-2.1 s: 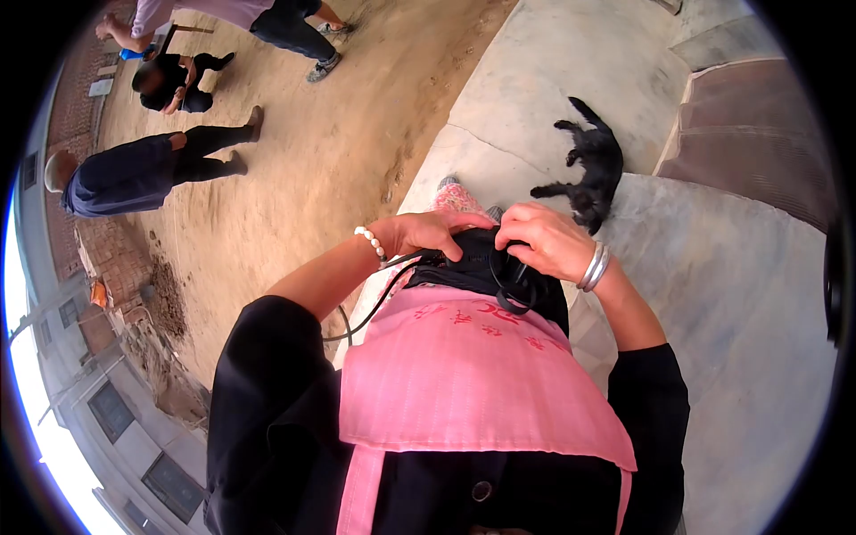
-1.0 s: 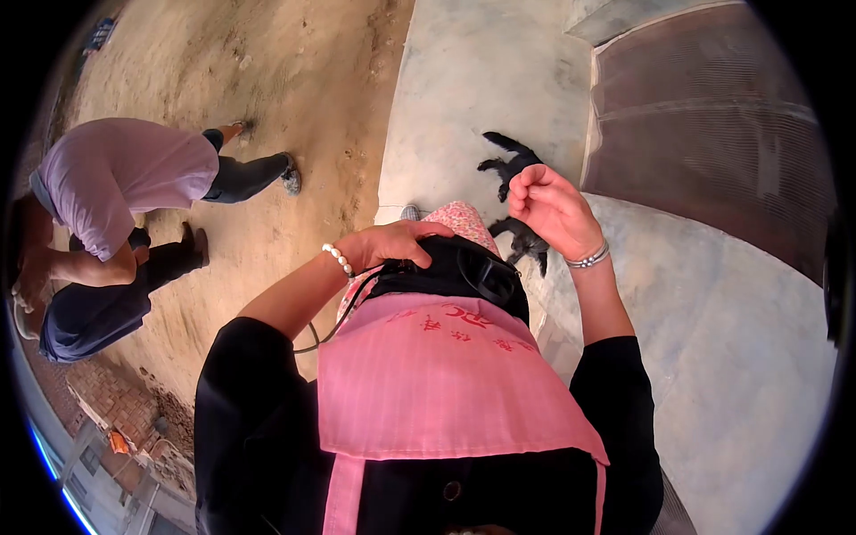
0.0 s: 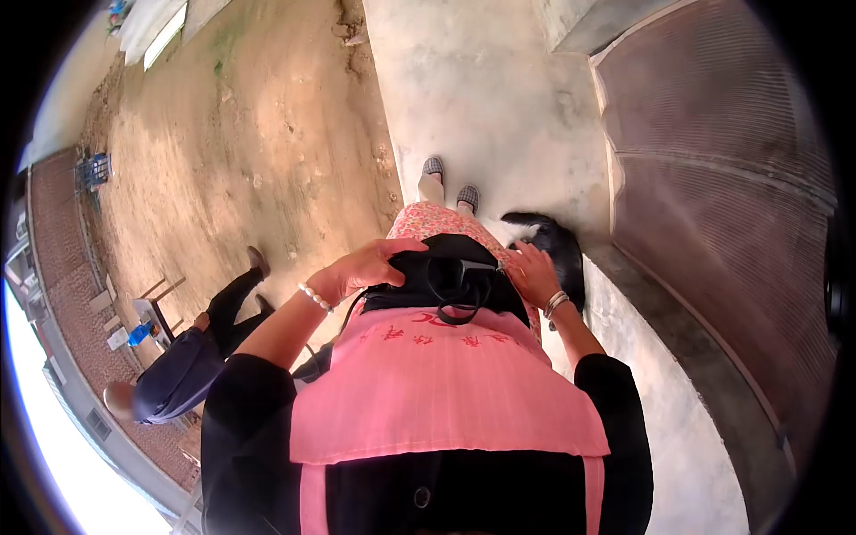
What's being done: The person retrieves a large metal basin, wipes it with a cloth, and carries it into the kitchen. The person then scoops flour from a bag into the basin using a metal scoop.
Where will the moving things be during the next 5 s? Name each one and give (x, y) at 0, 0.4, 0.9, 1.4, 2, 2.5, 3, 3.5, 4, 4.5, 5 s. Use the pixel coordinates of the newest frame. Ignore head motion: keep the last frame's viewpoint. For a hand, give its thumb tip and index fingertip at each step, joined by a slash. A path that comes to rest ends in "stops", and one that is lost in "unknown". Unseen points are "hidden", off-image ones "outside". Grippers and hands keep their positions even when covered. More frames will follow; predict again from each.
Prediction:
left hand: (397, 287)/(426, 254) (429, 202)/(451, 192) (429, 175)/(438, 170) (431, 210)/(435, 193) (432, 232)/(460, 202) (416, 216)/(452, 194) (418, 214)/(455, 187) (403, 209)/(417, 172) (398, 188)/(423, 173) (410, 211)/(424, 213) (416, 226)/(426, 199)
right hand: (522, 261)/(517, 244) (472, 205)/(462, 198) (484, 201)/(477, 199) (495, 187)/(484, 181) (464, 175)/(460, 173) (460, 173)/(454, 173) (461, 176)/(454, 170) (464, 179)/(453, 174) (453, 177)/(442, 172) (443, 185)/(436, 181) (449, 180)/(446, 171)

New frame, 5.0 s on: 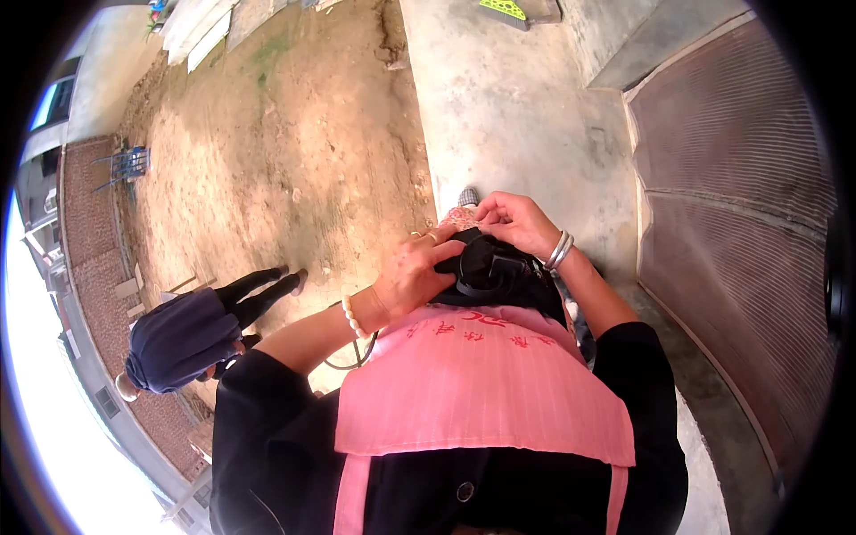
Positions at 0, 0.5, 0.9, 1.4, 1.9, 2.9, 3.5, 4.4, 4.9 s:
left hand: (450, 271)/(461, 248) (446, 280)/(464, 263) (445, 268)/(467, 243) (468, 215)/(475, 211) (518, 131)/(521, 132) unknown
right hand: (482, 229)/(480, 220) (479, 233)/(480, 225) (484, 229)/(486, 219) (554, 181)/(530, 162) (603, 105)/(600, 89) unknown

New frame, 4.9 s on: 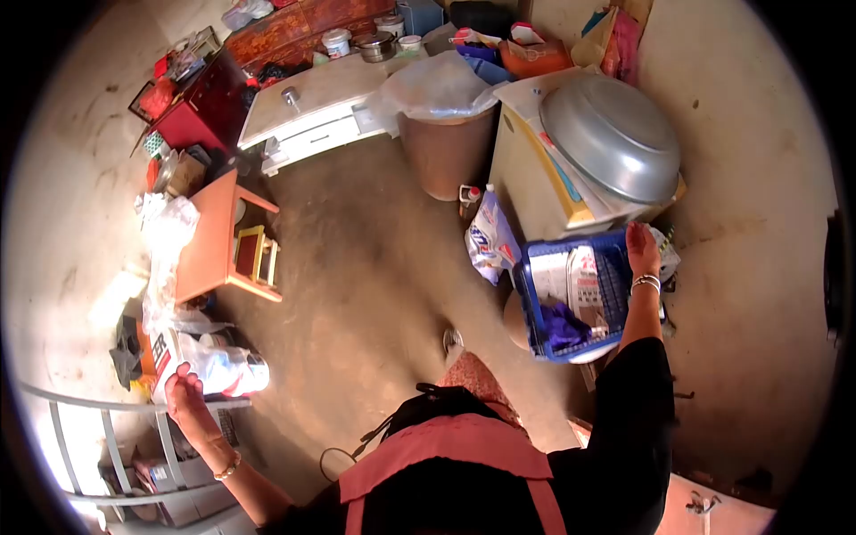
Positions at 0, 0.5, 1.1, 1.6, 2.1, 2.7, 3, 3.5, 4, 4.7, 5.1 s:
large metal basin: (610, 138) (610, 138) (612, 109) (583, 21) (416, 159) (481, 525) outside outside outside hidden hidden
left hand: (175, 383)/(176, 372) (217, 196)/(221, 193) (280, 122)/(287, 120) (296, 88)/(304, 84) (296, 107)/(326, 119) (487, 423)/(505, 416) (542, 524)/(552, 520) outside unknown
right hand: (645, 228)/(639, 224) (629, 214)/(627, 216) (670, 155)/(661, 152) (597, 56)/(619, 60) (362, 245)/(363, 231) outside outside outside outside outside unknown

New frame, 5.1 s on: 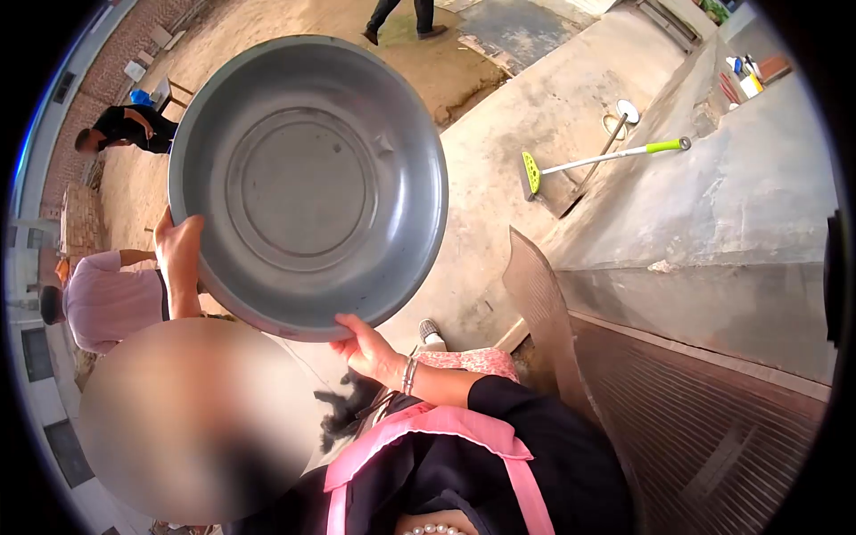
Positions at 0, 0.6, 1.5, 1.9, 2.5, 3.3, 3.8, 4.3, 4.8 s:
large metal basin: (306, 187) (406, 38) outside outside outside outside hidden hidden hidden
left hand: (197, 219)/(199, 203) (310, 88)/(301, 83) outside outside outside outside unknown
right hand: (343, 314)/(341, 314) (453, 101)/(450, 106) outside outside outside outside unknown

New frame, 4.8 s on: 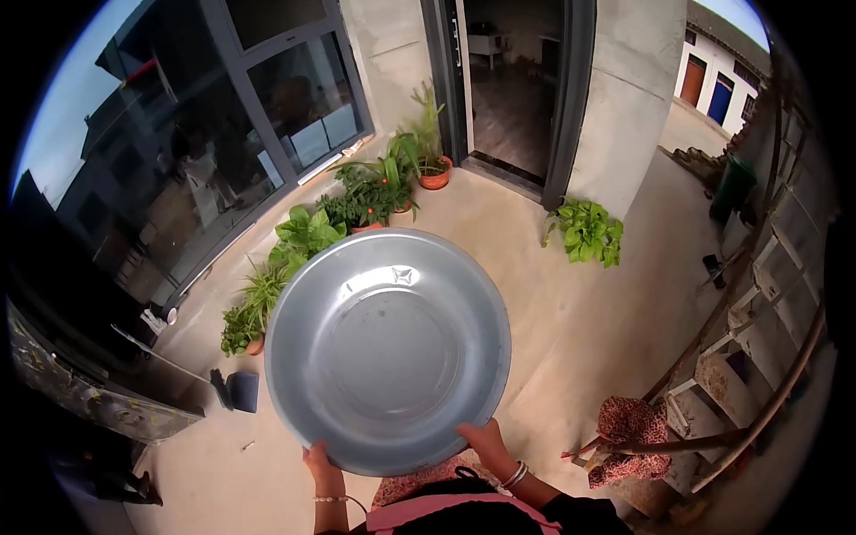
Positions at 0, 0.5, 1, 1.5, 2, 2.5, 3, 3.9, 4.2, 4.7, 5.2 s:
large metal basin: (388, 352) (432, 171) (479, 100) (496, 69) (510, 53) (505, 42) (504, 45) (534, 40) (539, 41) (551, 40) (573, 42)
beige wiping cloth: hidden hidden hidden hidden hidden hidden hidden (629, 71) (632, 80) (616, 41) (571, 32)
left hand: (323, 441)/(315, 427) (362, 230)/(358, 226) (429, 124)/(423, 125) (460, 85)/(457, 87) (481, 64)/(479, 65) (486, 54)/(483, 53) (487, 48)/(486, 51) (522, 44)/(520, 43) (527, 43)/(527, 43) (531, 39)/(531, 39) (557, 32)/(559, 35)
right hand: (461, 426)/(460, 418) (478, 216)/(476, 223) (512, 119)/(511, 124) (517, 79)/(517, 82) (525, 62)/(525, 64) (522, 45)/(523, 48) (524, 36)/(525, 40) (628, 71)/(631, 72) (630, 79)/(633, 81) (615, 36)/(618, 37) (570, 33)/(573, 31)

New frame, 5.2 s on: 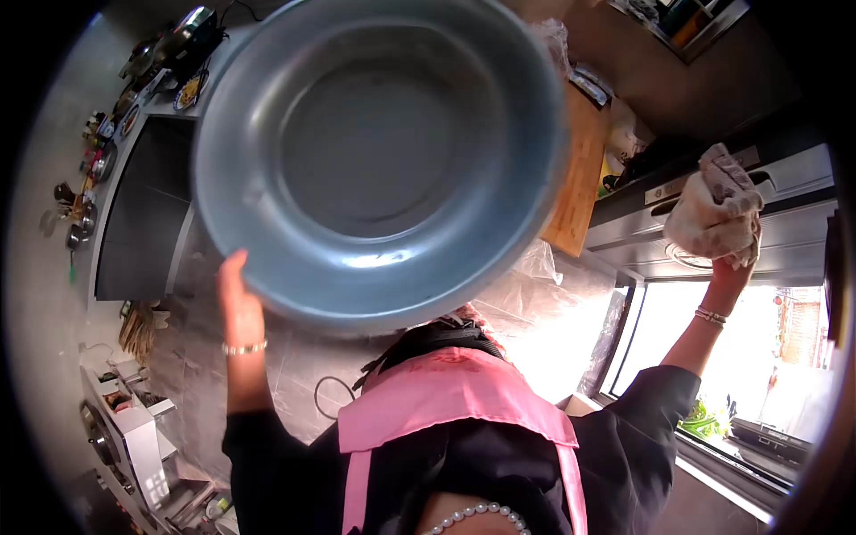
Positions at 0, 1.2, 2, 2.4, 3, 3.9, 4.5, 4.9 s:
large metal basin: (377, 154) (542, 168) (542, 164) (538, 165) (537, 167) (541, 182) (549, 166) (555, 169)
beige wiping cloth: (716, 209) (543, 114) (565, 120) (483, 172) (588, 175) (696, 325) (442, 95) (652, 152)
left hand: (240, 252)/(251, 239) (447, 167)/(447, 158) (454, 161)/(453, 153) (451, 164)/(449, 155) (451, 160)/(451, 153) (451, 151)/(452, 148) (440, 152)/(442, 155) (450, 158)/(447, 153)
right hand: (718, 218)/(735, 202) (530, 136)/(526, 118) (558, 137)/(558, 120) (491, 193)/(484, 176) (580, 187)/(579, 165) (688, 325)/(695, 310) (466, 114)/(459, 107) (637, 160)/(638, 153)

